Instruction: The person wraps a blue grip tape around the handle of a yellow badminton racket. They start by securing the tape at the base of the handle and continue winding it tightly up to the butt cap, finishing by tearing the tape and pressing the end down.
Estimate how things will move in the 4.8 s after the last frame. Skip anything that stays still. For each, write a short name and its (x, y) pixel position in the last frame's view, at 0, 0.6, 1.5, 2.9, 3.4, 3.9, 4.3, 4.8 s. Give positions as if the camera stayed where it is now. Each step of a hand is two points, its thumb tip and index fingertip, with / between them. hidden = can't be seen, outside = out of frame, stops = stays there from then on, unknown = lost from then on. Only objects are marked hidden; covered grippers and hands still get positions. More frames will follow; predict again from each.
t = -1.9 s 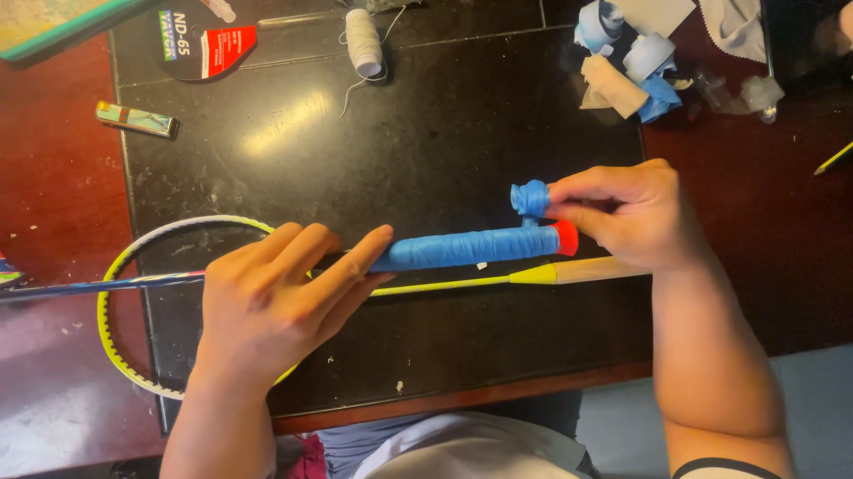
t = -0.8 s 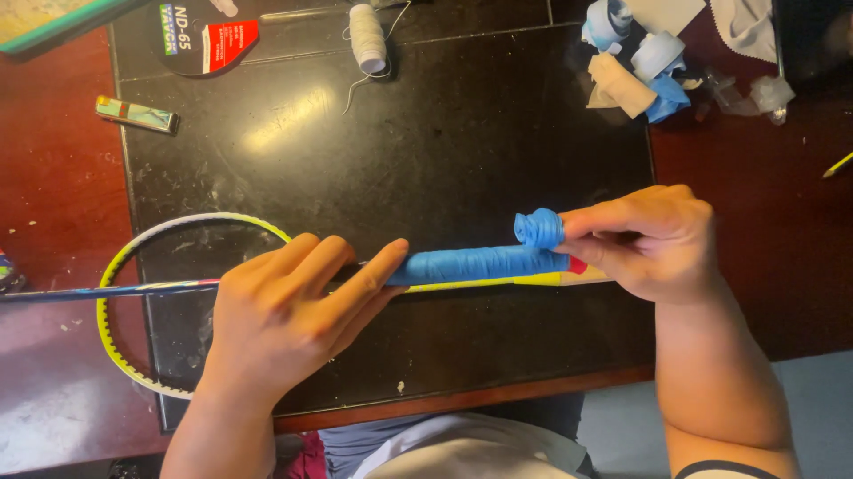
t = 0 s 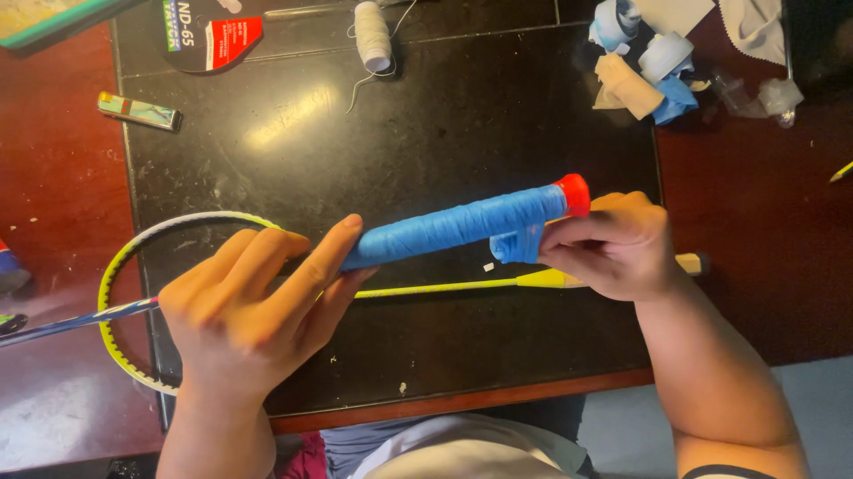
dark blue badminton racket with blue handle and red cap: (123, 311) (166, 289) (142, 320) (157, 304) (173, 309) (190, 291) (181, 296) (173, 313)
roll of blue grip tape: (514, 246) (537, 228) (490, 252) (485, 263) (503, 272) (518, 235) (492, 235) (469, 273)
left hand: (355, 260)/(350, 216) (386, 286)/(399, 240) (373, 269)/(372, 224) (382, 281)/(392, 232) (390, 266)/(388, 219) (412, 301)/(427, 258) (411, 301)/(424, 255) (385, 262)/(388, 210)
right hand: (543, 250)/(550, 243) (563, 232)/(570, 224) (513, 257)/(513, 244) (506, 264)/(513, 256) (533, 277)/(527, 262) (546, 243)/(542, 227) (523, 245)/(512, 228) (502, 280)/(494, 271)

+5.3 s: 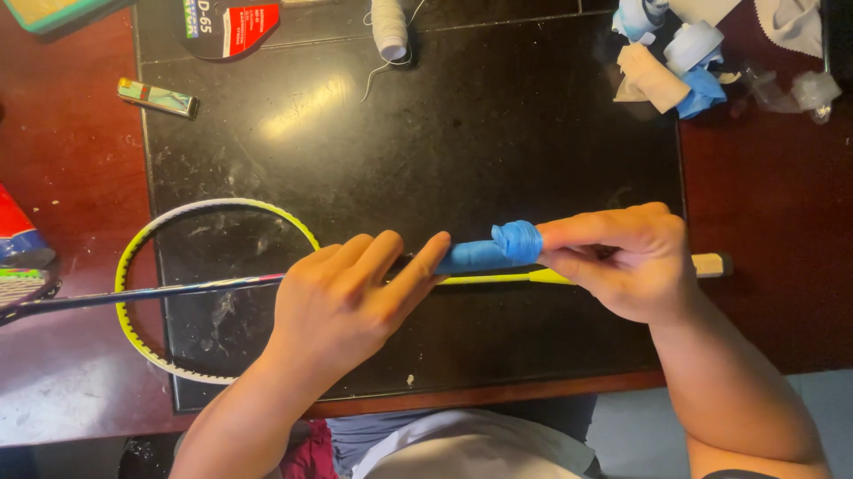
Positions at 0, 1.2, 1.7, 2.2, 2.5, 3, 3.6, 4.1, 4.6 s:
dark blue badminton racket with blue handle and red cap: (220, 285) (211, 294) (232, 298) (241, 282) (261, 277) (237, 290) (245, 299) (265, 293) (259, 292)
roll of blue grip tape: (517, 241) (483, 280) (512, 269) (519, 249) (492, 271) (480, 283) (500, 299) (519, 261) (494, 263)
left hand: (429, 284)/(449, 236) (413, 262)/(417, 201) (428, 276)/(413, 233) (449, 315)/(454, 266) (444, 326)/(465, 269) (415, 275)/(426, 223) (406, 283)/(430, 225) (437, 317)/(465, 268) (434, 335)/(465, 281)
right hand: (545, 256)/(542, 236) (517, 285)/(506, 275) (543, 279)/(538, 266) (552, 261)/(538, 245) (531, 280)/(506, 265) (507, 293)/(495, 280) (526, 310)/(514, 296) (555, 274)/(546, 258) (532, 275)/(510, 258)

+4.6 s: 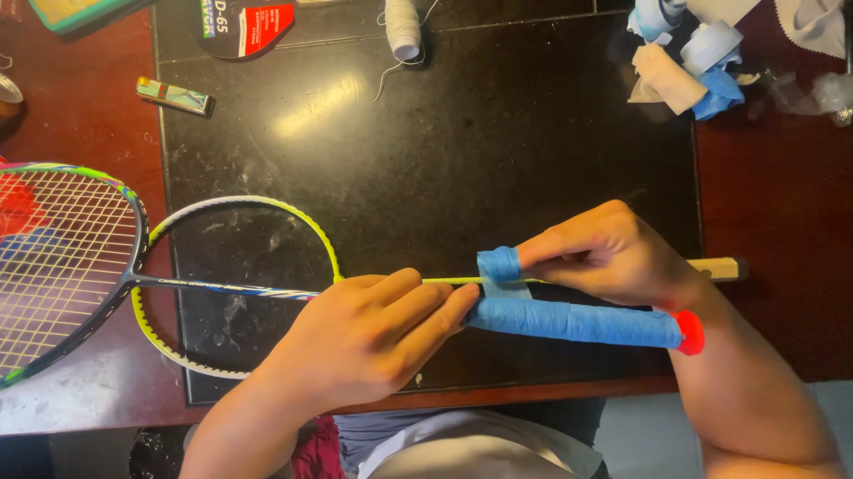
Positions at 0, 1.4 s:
left hand: (438, 336)/(469, 283) (420, 298)/(446, 248)
right hand: (538, 278)/(516, 260) (548, 286)/(541, 269)

